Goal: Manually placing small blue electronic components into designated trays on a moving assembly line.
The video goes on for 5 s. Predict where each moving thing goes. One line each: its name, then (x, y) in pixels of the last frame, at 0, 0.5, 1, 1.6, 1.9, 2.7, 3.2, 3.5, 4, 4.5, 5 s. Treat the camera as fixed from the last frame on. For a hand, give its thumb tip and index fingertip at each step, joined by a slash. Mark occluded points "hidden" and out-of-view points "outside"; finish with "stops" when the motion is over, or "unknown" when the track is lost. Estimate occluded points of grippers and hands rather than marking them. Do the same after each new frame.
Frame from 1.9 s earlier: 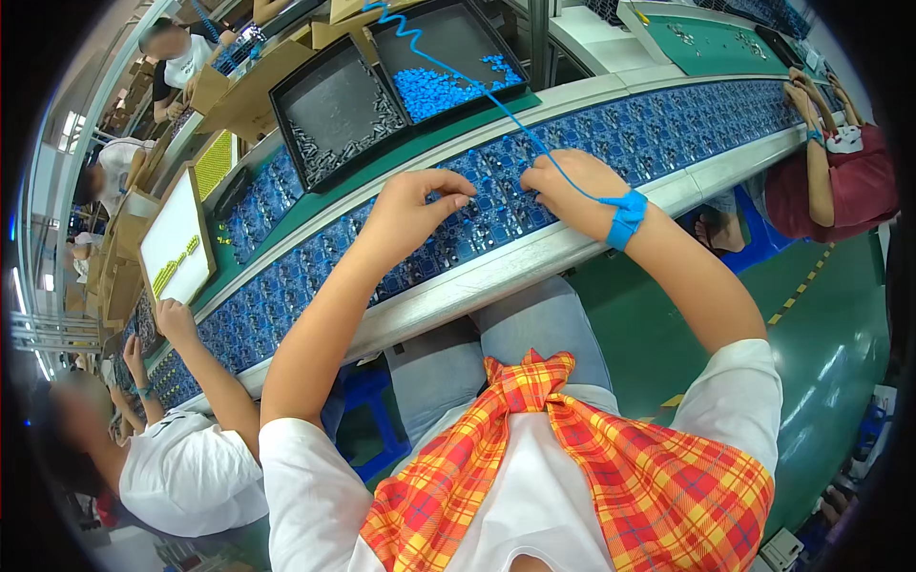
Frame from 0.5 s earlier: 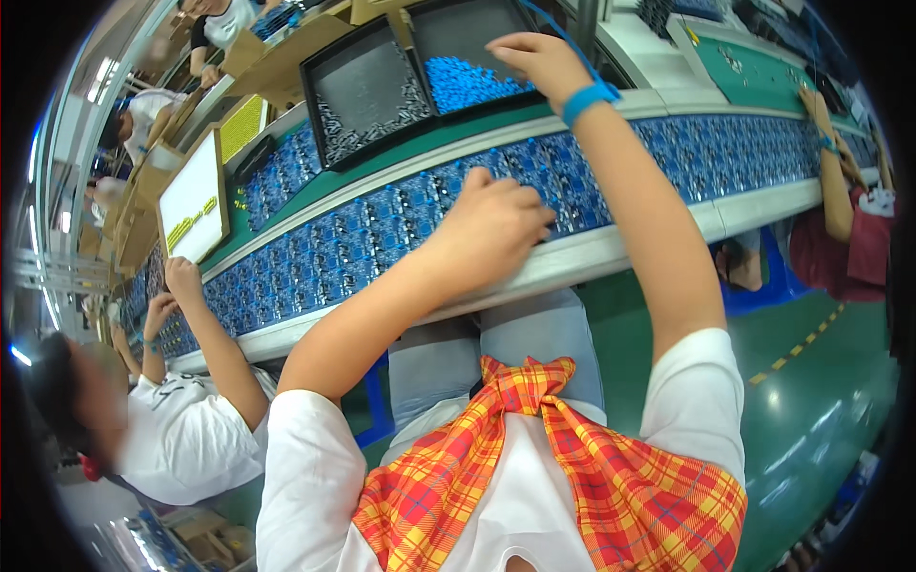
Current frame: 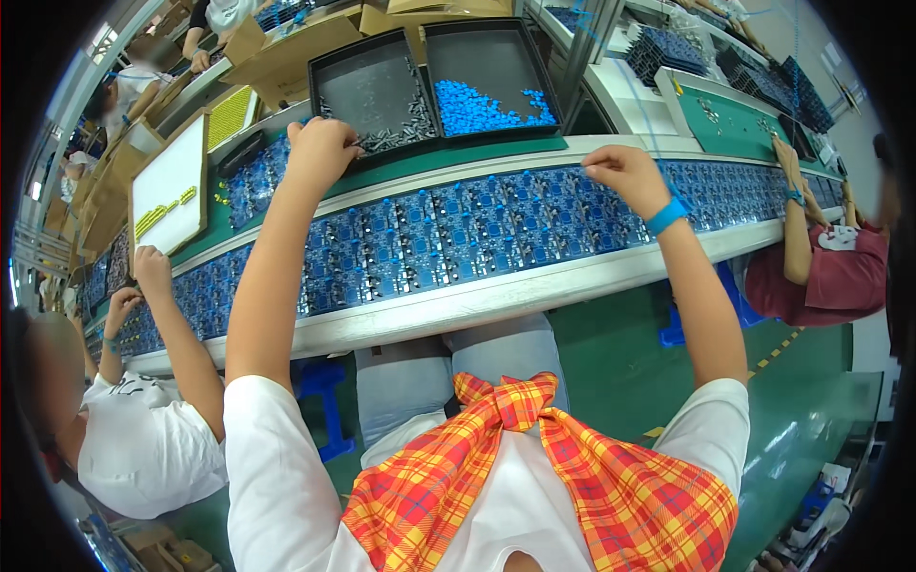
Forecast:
small black capacitor: hidden (412, 142) (515, 188) (538, 194) (545, 193) hidden hidden hidden hidden hidden hidden
small blue component: (585, 167) (559, 166) (553, 168) hidden hidden hidden hidden hidden hidden hidden hidden
small blue component: hidden hidden hidden hidden hidden (514, 76) (547, 100) (586, 110) (616, 129) (607, 173) (560, 188)
left hand: (353, 152)/(348, 151) (408, 152)/(408, 146) (510, 186)/(514, 181) (530, 194)/(538, 186) (534, 195)/(550, 193) (541, 191)/(555, 192) (551, 195)/(562, 200) (562, 190)/(576, 193) (565, 189)/(576, 196) (371, 127)/(374, 118) (374, 126)/(375, 123)
right hand: (589, 168)/(586, 163) (566, 166)/(565, 165) (561, 166)/(561, 168) (493, 122)/(491, 116) (468, 124)/(471, 119) (515, 80)/(508, 75) (554, 102)/(542, 98) (593, 111)/(581, 106) (623, 131)/(611, 123) (613, 177)/(607, 170) (571, 188)/(568, 184)

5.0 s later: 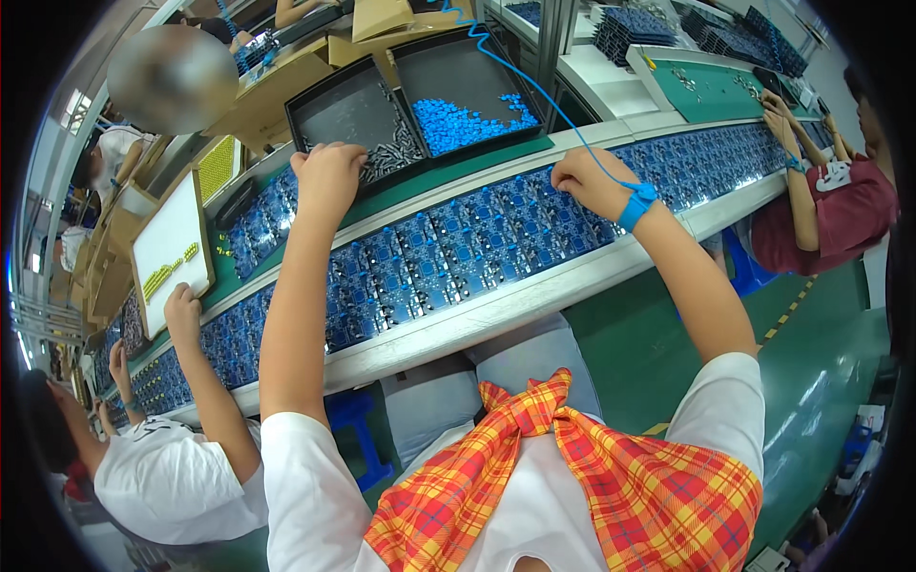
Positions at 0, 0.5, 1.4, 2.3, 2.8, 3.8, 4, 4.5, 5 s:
small black capacitor: hidden hidden hidden hidden hidden (378, 158) (432, 168) (523, 224) (562, 246)
left hand: (361, 157)/(362, 154) (499, 192)/(504, 183) (535, 215)/(538, 207) (548, 220)/(551, 218) (404, 145)/(402, 135) (375, 158)/(369, 157) (431, 171)/(421, 167) (516, 231)/(523, 218) (554, 250)/(560, 243)
right hand: (566, 183)/(562, 180) (565, 188)/(562, 186) (561, 190)/(553, 185) (474, 110)/(472, 108) (549, 142)/(545, 138) (583, 215)/(578, 212) (582, 217)/(579, 212) (562, 183)/(554, 172) (449, 139)/(452, 131)

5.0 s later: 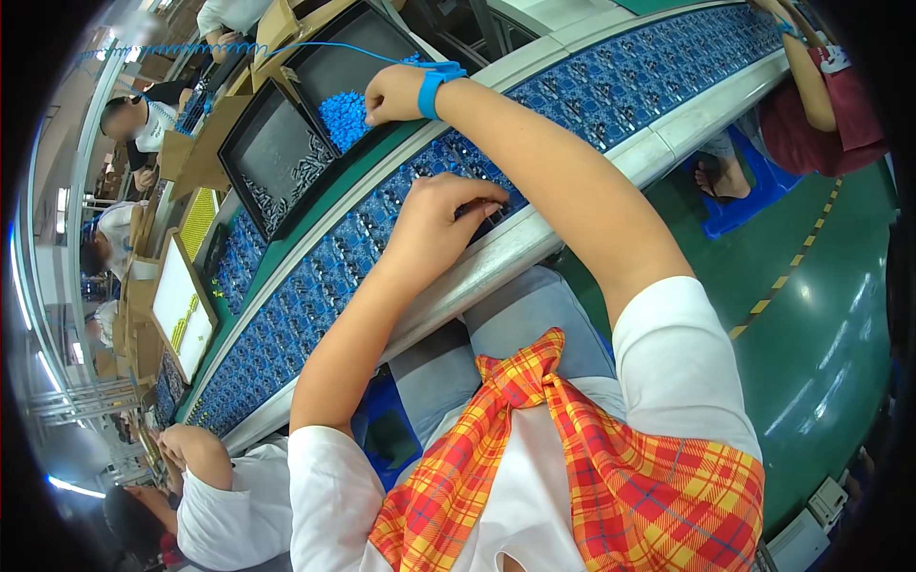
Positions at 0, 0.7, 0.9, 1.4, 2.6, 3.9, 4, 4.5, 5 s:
left hand: (494, 211)/(501, 201) (494, 210)/(501, 206) (494, 208)/(503, 205) (504, 212)/(504, 208) (313, 159)/(314, 156) (488, 133)/(491, 117) (487, 130)/(491, 114) (495, 125)/(500, 116) (490, 121)/(495, 118)
right hand: (368, 126)/(373, 116) (366, 86)/(371, 89) (367, 83)/(373, 85) (371, 86)/(371, 82) (513, 92)/(510, 90) (398, 105)/(402, 100) (395, 101)/(397, 96) (388, 86)/(390, 80) (397, 81)/(396, 76)

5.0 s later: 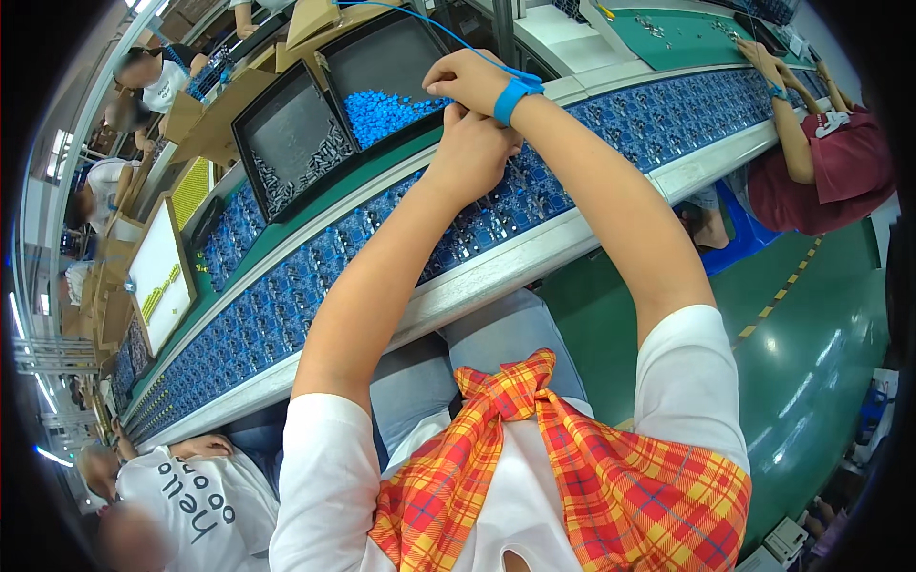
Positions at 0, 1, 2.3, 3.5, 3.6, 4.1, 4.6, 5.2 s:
left hand: (508, 144)/(512, 142) (326, 168)/(319, 162) (491, 165)/(493, 157) (522, 173)/(545, 169) (517, 176)/(545, 169) (466, 492)/(457, 468) outside (316, 550)/(324, 548)
right hand: (427, 89)/(426, 84) (542, 146)/(540, 143) (537, 145)/(535, 142) (428, 114)/(433, 111) (419, 109)/(425, 105) (448, 112)/(447, 101) (475, 96)/(466, 80) (480, 98)/(467, 81)

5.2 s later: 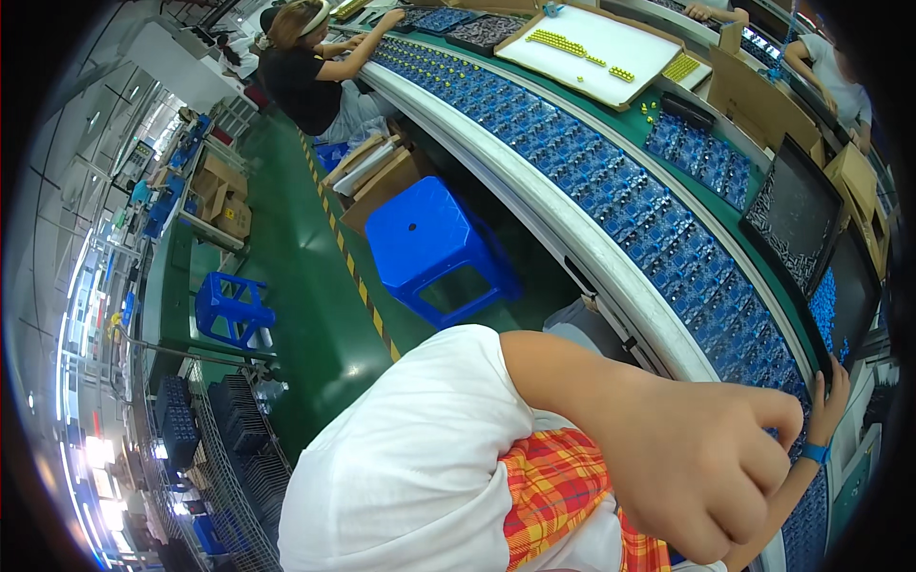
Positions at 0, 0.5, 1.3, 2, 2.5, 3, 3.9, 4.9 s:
left hand: (730, 551)/(693, 539) outside outside outside (676, 539)/(657, 560) outside (677, 312)/(684, 306) (676, 319)/(685, 311)

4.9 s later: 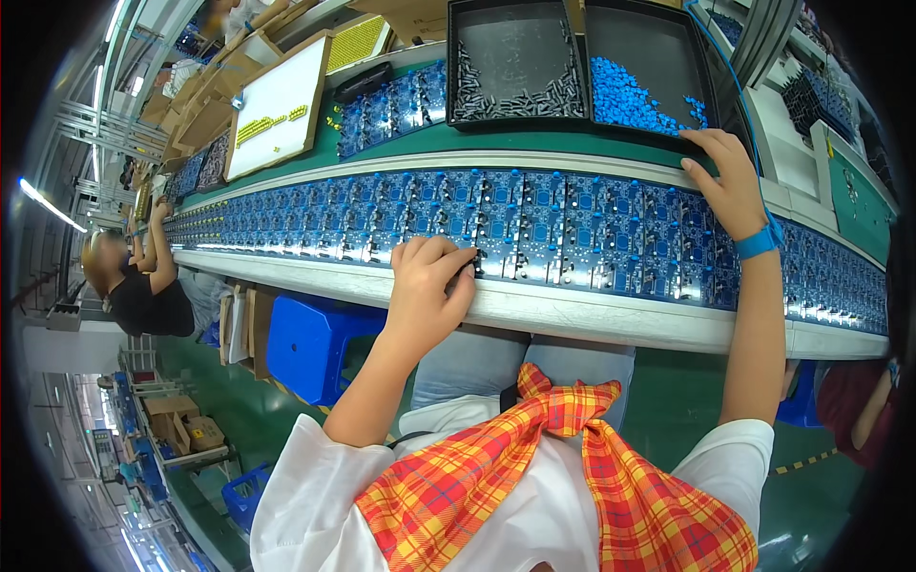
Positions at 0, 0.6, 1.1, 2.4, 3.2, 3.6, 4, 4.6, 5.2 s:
left hand: (466, 271)/(472, 255) (417, 250)/(426, 245) (389, 241)/(407, 242) (422, 244)/(447, 247) (473, 256)/(487, 265) (469, 252)/(485, 261) (465, 256)/(482, 260) (449, 254)/(478, 245) (430, 258)/(461, 251)
right hand: (690, 161)/(688, 132) (690, 160)/(686, 130) (666, 157)/(669, 129) (692, 156)/(688, 128) (438, 217)/(431, 205) (444, 216)/(442, 209) (452, 224)/(448, 217) stops

